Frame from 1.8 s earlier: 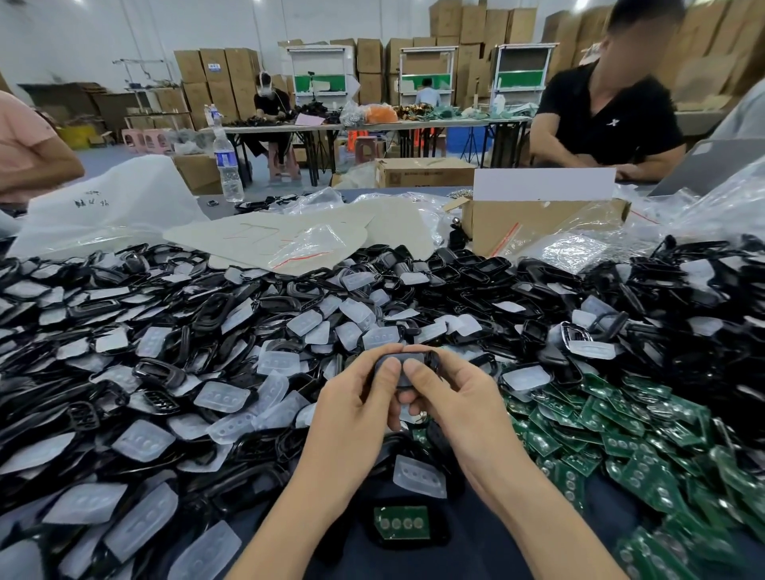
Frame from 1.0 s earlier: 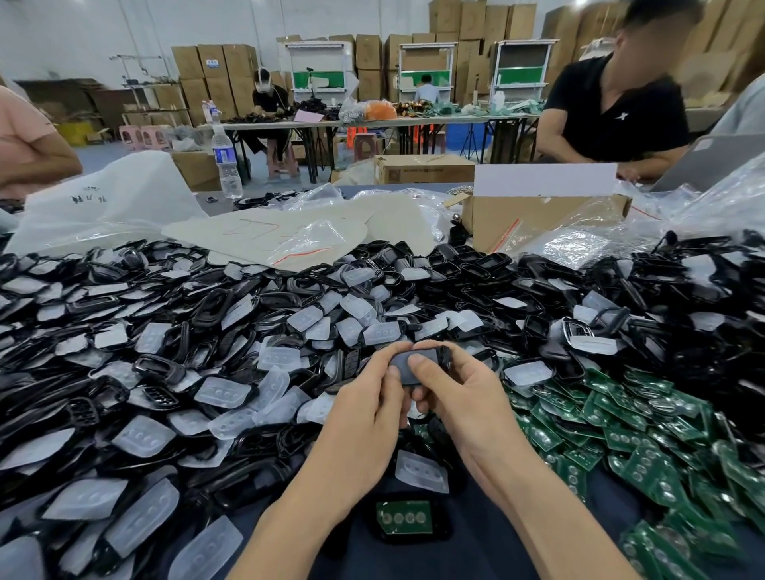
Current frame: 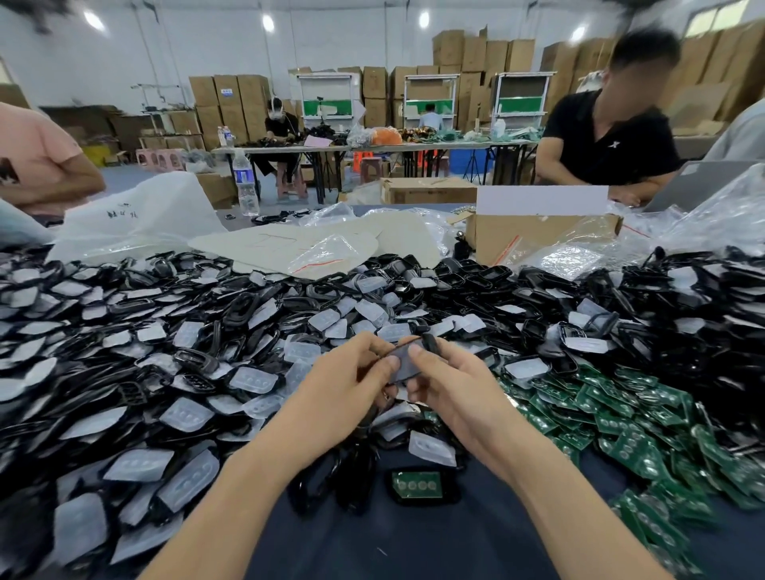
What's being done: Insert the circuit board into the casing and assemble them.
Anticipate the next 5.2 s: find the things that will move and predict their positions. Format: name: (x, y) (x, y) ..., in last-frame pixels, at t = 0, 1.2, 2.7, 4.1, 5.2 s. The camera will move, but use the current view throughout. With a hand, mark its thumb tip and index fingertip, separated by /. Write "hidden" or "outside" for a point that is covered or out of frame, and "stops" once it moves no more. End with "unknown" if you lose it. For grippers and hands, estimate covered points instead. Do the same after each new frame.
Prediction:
black casing half with gray button pad: (410, 358) (365, 347) (363, 311) (391, 323) (404, 334)
black casing half with fitted circuit board: (421, 486) (424, 485) (426, 323) (408, 335) (408, 327)
left hand: (393, 360)/(397, 363) (359, 347)/(353, 349) (359, 314)/(357, 308) (389, 335)/(392, 302) (409, 342)/(404, 322)
right hand: (406, 351)/(394, 349) (395, 477)/(388, 436) (416, 313)/(400, 322) (399, 334)/(385, 346) (417, 312)/(385, 328)

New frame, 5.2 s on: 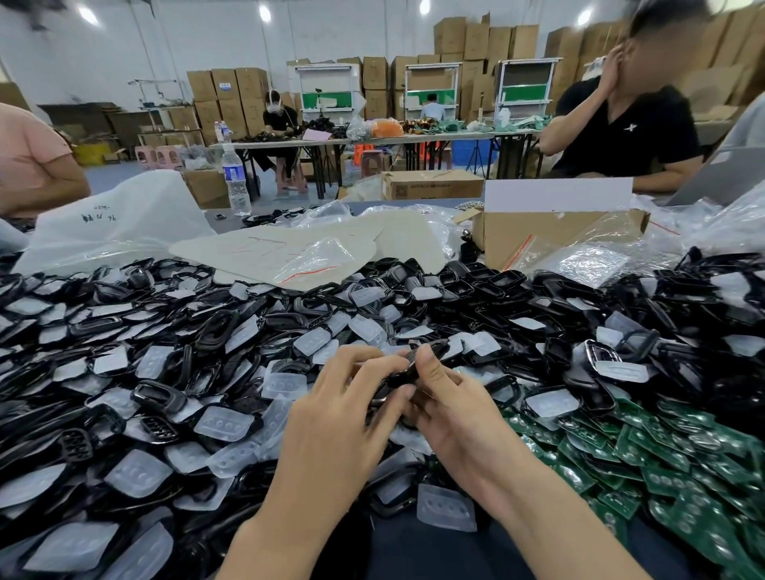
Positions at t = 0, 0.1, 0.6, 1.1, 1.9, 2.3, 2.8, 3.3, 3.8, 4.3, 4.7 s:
black casing half with gray button pad: (404, 372) (404, 373) (398, 373) (399, 375) (410, 356) (410, 357) (411, 353) (417, 355) (405, 370) (407, 368) (409, 362)
black casing half with fitted circuit board: (409, 366) (407, 367) (402, 369) (403, 371) (418, 356) (417, 357) (418, 354) (423, 355) (408, 366) (409, 364) (411, 358)
left hand: (411, 385)/(404, 358) (412, 386)/(405, 363) (400, 378)/(396, 364) (404, 381)/(397, 373) (400, 379)/(388, 360) (401, 380)/(392, 360) (397, 376)/(388, 354) (403, 379)/(402, 369) (406, 381)/(402, 372) (408, 379)/(405, 370) (407, 379)/(400, 360)
right hand: (420, 347)/(382, 360) (420, 348)/(382, 358) (411, 347)/(380, 363) (411, 350)/(380, 362) (403, 362)/(388, 359) (400, 360)/(390, 356) (404, 352)/(388, 354) (402, 351)/(392, 355) (412, 357)/(392, 371) (416, 350)/(394, 365) (424, 344)/(398, 365)

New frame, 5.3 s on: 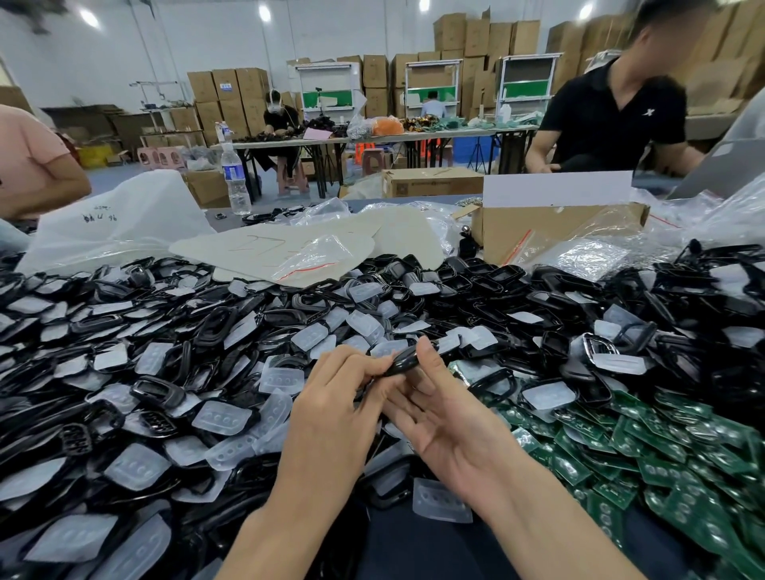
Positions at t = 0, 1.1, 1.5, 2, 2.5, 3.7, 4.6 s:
black casing half with gray button pad: (403, 361) (415, 353) (413, 361) (397, 362) (401, 365) (389, 361) (388, 354)
black casing half with fitted circuit board: (405, 356) (416, 346) (413, 356) (397, 357) (401, 360) (389, 355) (387, 349)
left hand: (396, 376)/(389, 367) (381, 352)/(393, 367) (387, 363)/(392, 365) (390, 368)/(389, 359) (394, 370)/(387, 360) (367, 358)/(378, 345) (373, 363)/(383, 340)
right hand: (415, 343)/(398, 374) (408, 352)/(388, 328) (416, 348)/(408, 340) (413, 348)/(399, 331) (416, 347)/(404, 344) (413, 351)/(396, 338) (425, 341)/(393, 328)

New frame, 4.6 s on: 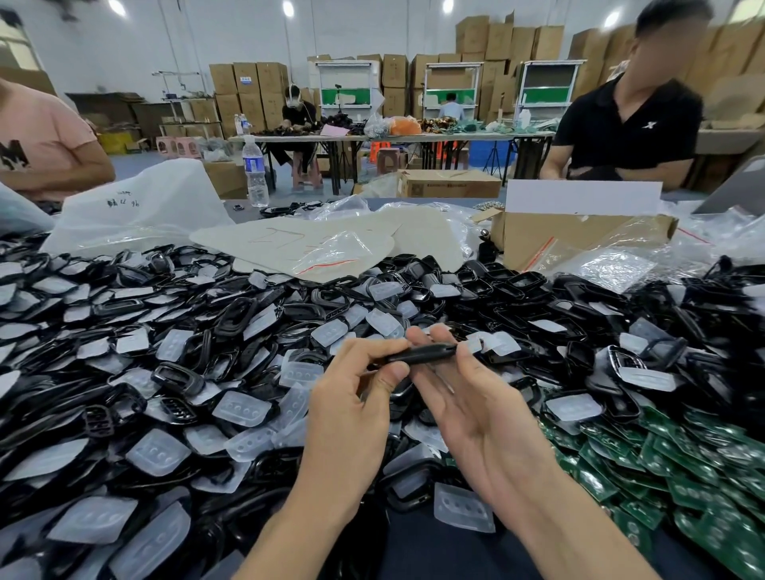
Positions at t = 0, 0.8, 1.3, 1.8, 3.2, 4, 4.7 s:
black casing half with gray button pad: (415, 355) (414, 361) (419, 363) (421, 357) (408, 361) (407, 369) (422, 352)
black casing half with fitted circuit board: (415, 350) (414, 358) (419, 360) (420, 353) (411, 358) (411, 366) (422, 347)
left hand: (399, 363)/(412, 341) (419, 372)/(419, 349) (422, 371)/(419, 358) (399, 366)/(414, 353) (394, 362)/(401, 357) (389, 353)/(395, 343) (414, 364)/(415, 341)
right hand: (454, 344)/(419, 329) (432, 349)/(408, 331) (434, 348)/(409, 338) (436, 351)/(412, 336) (423, 360)/(415, 346) (418, 356)/(405, 362) (443, 344)/(430, 332)

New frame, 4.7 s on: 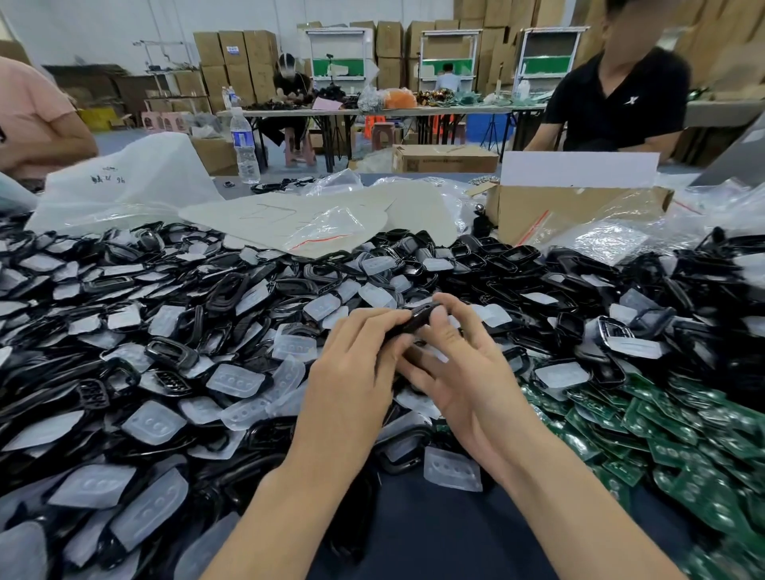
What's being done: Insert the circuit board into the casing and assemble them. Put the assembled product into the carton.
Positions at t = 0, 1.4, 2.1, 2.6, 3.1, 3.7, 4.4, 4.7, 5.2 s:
black casing half with gray button pad: (412, 322) (412, 324) (408, 302) (420, 323) (413, 326) (493, 335) outside hidden hidden
black casing half with fitted circuit board: (412, 317) (412, 321) (413, 301) (421, 318) (413, 322) (494, 330) outside hidden hidden
left hand: (404, 333)/(406, 311) (380, 329)/(410, 311) (403, 309)/(411, 298) (419, 333)/(429, 304) (410, 336)/(430, 318) (481, 348)/(518, 326) outside unknown
right hand: (433, 313)/(421, 302) (428, 315)/(392, 314) (412, 327)/(413, 312) (444, 307)/(392, 311) (430, 316)/(393, 314) (519, 322)/(454, 323) outside unknown

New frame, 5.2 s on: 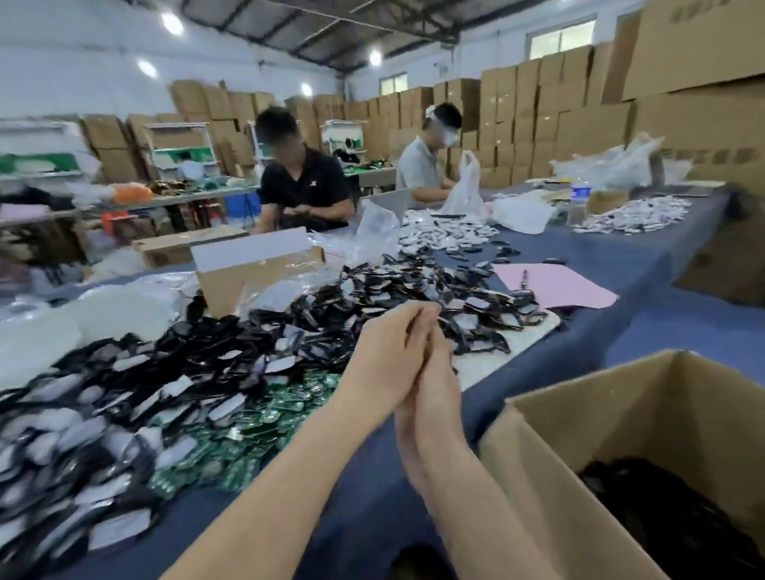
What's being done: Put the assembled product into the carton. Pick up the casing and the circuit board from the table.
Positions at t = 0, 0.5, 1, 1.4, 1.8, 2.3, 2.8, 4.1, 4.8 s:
green circuit board: hidden hidden hidden (109, 431) outside (20, 407) (54, 423) (54, 436) (52, 435)
black casing shell: hidden hidden hidden hidden hidden (117, 393) (138, 405) (62, 424) (52, 428)
left hand: (432, 310)/(442, 310) (180, 480)/(175, 435) (157, 468)/(147, 472) (96, 428)/(91, 448) outside (15, 425)/(9, 404) (45, 428)/(40, 412) (40, 432)/(32, 421) (39, 429)/(17, 414)
right hand: (425, 329)/(407, 311) (175, 355)/(176, 339) (151, 333)/(145, 319) (110, 356)/(109, 369) (117, 379)/(127, 378) (131, 383)/(128, 381) (130, 386)/(110, 385) (63, 446)/(28, 428) (57, 448)/(21, 435)

